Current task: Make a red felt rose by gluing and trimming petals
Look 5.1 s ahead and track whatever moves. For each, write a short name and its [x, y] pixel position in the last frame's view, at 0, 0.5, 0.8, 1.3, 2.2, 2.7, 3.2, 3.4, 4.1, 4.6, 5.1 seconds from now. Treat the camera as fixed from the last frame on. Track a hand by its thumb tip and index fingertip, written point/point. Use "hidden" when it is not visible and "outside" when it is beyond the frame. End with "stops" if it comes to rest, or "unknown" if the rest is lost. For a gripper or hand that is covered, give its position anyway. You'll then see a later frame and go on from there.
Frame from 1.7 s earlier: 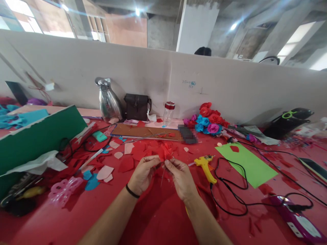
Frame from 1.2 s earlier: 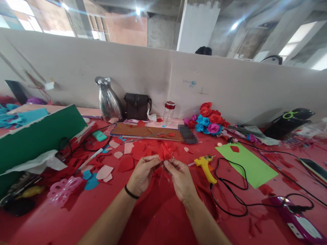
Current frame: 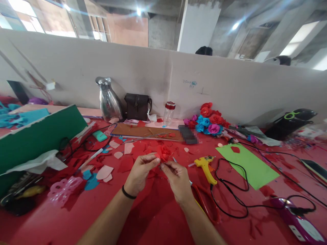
red felt rose on a wire stem: [163, 153] [159, 160] [159, 162] [167, 153] [165, 154] [164, 154] [163, 154] [164, 153] [164, 154] [162, 161] [164, 161]
left hand: [162, 161]/[161, 161] [162, 177]/[161, 146] [153, 179]/[158, 145] [161, 162]/[162, 156] [163, 167]/[161, 157] [159, 161]/[158, 160] [154, 154]/[155, 158] [160, 159]/[160, 163] [156, 156]/[158, 157] [166, 167]/[165, 169] [165, 166]/[165, 165]
right hand: [160, 165]/[157, 163] [162, 168]/[157, 166] [163, 167]/[158, 166] [163, 163]/[161, 163] [161, 164]/[159, 167] [162, 164]/[159, 165] [161, 165]/[159, 167] [162, 164]/[159, 166] [162, 164]/[160, 165] [168, 166]/[161, 164] [177, 158]/[170, 159]

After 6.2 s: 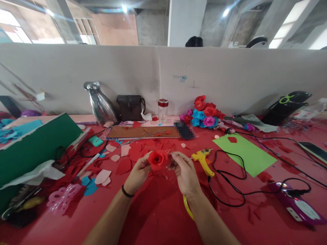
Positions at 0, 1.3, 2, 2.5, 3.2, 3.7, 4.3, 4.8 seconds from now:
red felt rose on a wire stem: [157, 160] [145, 155] [152, 161] [152, 161] [153, 161] [151, 162] [147, 154] [150, 155]
large scissors with yellow and red handles: [184, 185] [192, 184] [178, 187] [180, 187] [181, 186] [181, 187] [173, 186] [170, 183]
left hand: [159, 166]/[159, 164] [152, 160]/[149, 158] [151, 167]/[152, 165] [151, 168]/[153, 164] [152, 167]/[153, 165] [155, 167]/[151, 167] [153, 164]/[148, 160] [154, 164]/[150, 160]
right hand: [172, 155]/[171, 159] [191, 204]/[193, 183] [183, 203]/[173, 196] [185, 202]/[172, 193] [185, 201]/[177, 199] [185, 203]/[178, 197] [178, 202]/[166, 188] [174, 196]/[161, 186]

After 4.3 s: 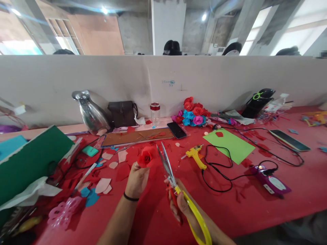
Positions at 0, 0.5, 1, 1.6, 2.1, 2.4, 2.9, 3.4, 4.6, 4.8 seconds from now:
red felt rose on a wire stem: [146, 157] [148, 158] [149, 158] [149, 158] [145, 155] [145, 153] [152, 148] [157, 149] [153, 158] [153, 159]
large scissors with yellow and red handles: [173, 182] [170, 179] [170, 178] [170, 178] [188, 174] [188, 176] stops
left hand: [152, 165]/[148, 162] [154, 166]/[149, 163] [153, 165]/[149, 161] [153, 166]/[149, 162] [152, 161]/[148, 156] [151, 159]/[150, 159] [154, 158]/[155, 162] [160, 162]/[161, 163] [144, 157]/[143, 165] [146, 158]/[147, 165]
right hand: [178, 195]/[166, 185] [174, 190]/[161, 184] [173, 188]/[163, 185] [173, 189]/[163, 187] [194, 182]/[189, 171] [194, 176]/[186, 168] [155, 158]/[153, 156] [157, 159]/[157, 160] [160, 162]/[157, 162] [159, 162]/[157, 164]

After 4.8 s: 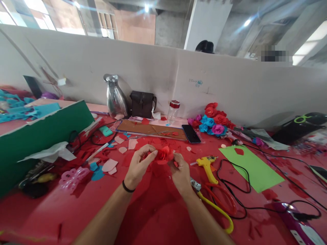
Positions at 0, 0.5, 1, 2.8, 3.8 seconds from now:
red felt rose on a wire stem: [163, 154] [170, 153] [166, 152] [161, 151] [159, 141]
left hand: [158, 151]/[156, 159] [165, 160]/[168, 159] [168, 163]/[169, 161] [162, 155]/[160, 154] [160, 152]/[158, 153]
right hand: [168, 160]/[165, 161] [165, 159]/[160, 157] [164, 159]/[161, 159] [164, 161]/[161, 167] [204, 171]/[208, 166]

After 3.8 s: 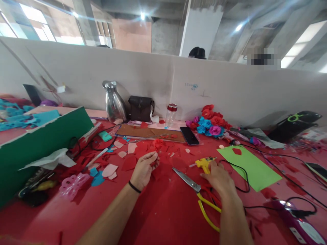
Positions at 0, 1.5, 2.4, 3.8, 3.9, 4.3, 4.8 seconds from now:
yellow hot glue gun: [205, 165] [178, 168] [178, 168] [175, 169] stops
left hand: [159, 155]/[157, 156] [158, 153]/[156, 149] [160, 156]/[159, 152] stops
right hand: [203, 173]/[207, 168] [174, 173]/[176, 174] [173, 171]/[176, 173] [171, 172]/[172, 175] stops

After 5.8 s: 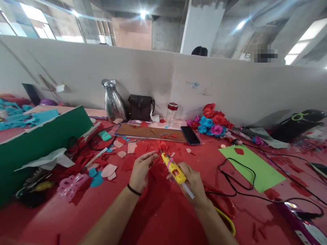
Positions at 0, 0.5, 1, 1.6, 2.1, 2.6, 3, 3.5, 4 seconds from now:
red felt rose on a wire stem: [162, 146] [159, 143] [151, 150] [157, 141] [154, 149] [137, 133] [118, 131] [129, 133] [142, 138]
yellow hot glue gun: [175, 170] [180, 174] [186, 183] [179, 177] [182, 173] [203, 167] stops
red felt petal: hidden hidden hidden hidden hidden hidden [154, 158] [147, 150] [151, 154]
left hand: [158, 156]/[157, 153] [157, 156]/[154, 154] [155, 161]/[146, 162] [156, 153]/[152, 152] [158, 155]/[154, 152] [141, 145]/[136, 145] [123, 139]/[118, 141] [133, 142]/[130, 144] [145, 147]/[141, 148]
right hand: [173, 171]/[175, 176] [176, 172]/[177, 174] [181, 179]/[180, 174] [175, 176]/[175, 175] [181, 172]/[181, 172] [208, 173]/[207, 165] [155, 163]/[153, 163] [153, 150]/[151, 150] [156, 152]/[160, 150]

